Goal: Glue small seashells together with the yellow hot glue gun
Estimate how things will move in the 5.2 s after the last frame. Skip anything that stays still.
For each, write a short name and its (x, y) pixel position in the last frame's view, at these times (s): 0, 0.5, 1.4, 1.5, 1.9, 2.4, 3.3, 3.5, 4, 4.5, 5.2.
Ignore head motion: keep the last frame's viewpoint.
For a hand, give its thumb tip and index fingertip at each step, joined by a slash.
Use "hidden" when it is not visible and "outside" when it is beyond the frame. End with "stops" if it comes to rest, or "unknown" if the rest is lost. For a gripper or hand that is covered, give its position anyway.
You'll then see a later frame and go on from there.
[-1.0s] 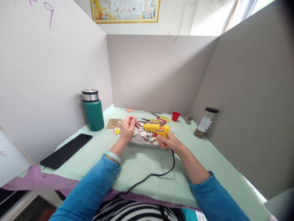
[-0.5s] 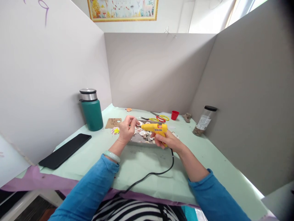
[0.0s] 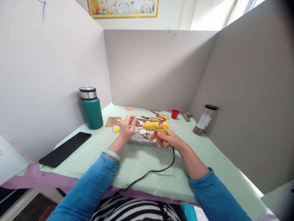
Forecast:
yellow hot glue gun: (158, 126) (158, 127) (162, 123) (163, 122) (160, 124) stops
left hand: (137, 119)/(137, 120) (138, 120)/(137, 122) (139, 117)/(138, 121) (139, 118)/(138, 121) (141, 117)/(140, 121) (141, 118)/(142, 122) (141, 118)/(142, 124) stops
right hand: (156, 133)/(152, 139) (157, 134)/(154, 141) (159, 130)/(156, 136) stops

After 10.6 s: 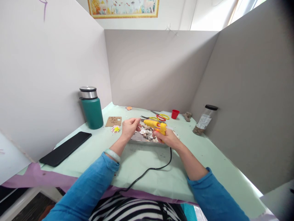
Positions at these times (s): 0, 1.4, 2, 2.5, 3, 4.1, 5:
yellow hot glue gun: (157, 125) (157, 125) (157, 127) (152, 134) stops
tiny seashell: (140, 120) (140, 119) (137, 117) (141, 119) (144, 121) (145, 121) (146, 122)
left hand: (141, 119)/(141, 125) (141, 119)/(141, 124) (138, 116)/(139, 121) (142, 118)/(142, 123) (144, 120)/(145, 124) (145, 121)/(148, 124) (146, 122)/(149, 124)
right hand: (154, 132)/(155, 137) (154, 131)/(155, 136) (153, 132)/(156, 132) (151, 131)/(152, 129) (150, 129)/(150, 130) (151, 127)/(153, 131) (152, 127)/(153, 130)

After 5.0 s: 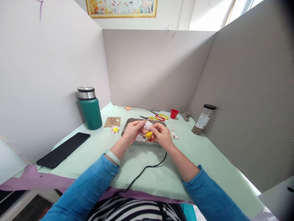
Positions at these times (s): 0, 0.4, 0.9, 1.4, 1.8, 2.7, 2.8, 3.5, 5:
left hand: (145, 122)/(148, 124) (144, 121)/(146, 120) (146, 124)/(147, 123) (148, 128)/(150, 125) (150, 129)/(150, 127) (149, 129)/(150, 124) (149, 129)/(150, 123) (149, 128)/(147, 128) (148, 127)/(148, 122)

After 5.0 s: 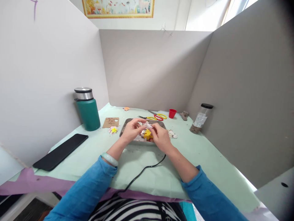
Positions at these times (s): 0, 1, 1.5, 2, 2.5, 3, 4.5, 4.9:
left hand: (147, 126)/(146, 122) (147, 128)/(144, 128) (147, 127)/(146, 125) (146, 127)/(146, 127) (146, 126)/(148, 124) (146, 128)/(147, 126) (142, 122)/(146, 124) (140, 120)/(141, 126)

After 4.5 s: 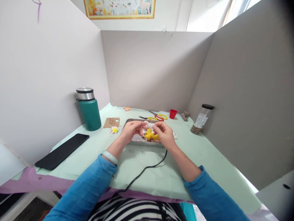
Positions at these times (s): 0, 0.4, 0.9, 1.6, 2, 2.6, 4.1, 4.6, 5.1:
tiny seashell: (146, 124) (141, 123) (139, 122) (147, 124) (144, 124) (144, 123) hidden hidden hidden
left hand: (143, 122)/(147, 124) (141, 121)/(142, 126) (140, 121)/(141, 126) (146, 127)/(148, 125) (145, 124)/(146, 128) (146, 125)/(147, 123) (148, 128)/(148, 128) stops
right hand: (154, 126)/(155, 127) (153, 127)/(153, 127) (153, 128)/(152, 128) (158, 125)/(157, 125) (157, 128)/(155, 126) (151, 132)/(149, 127) (150, 131)/(152, 137) stops

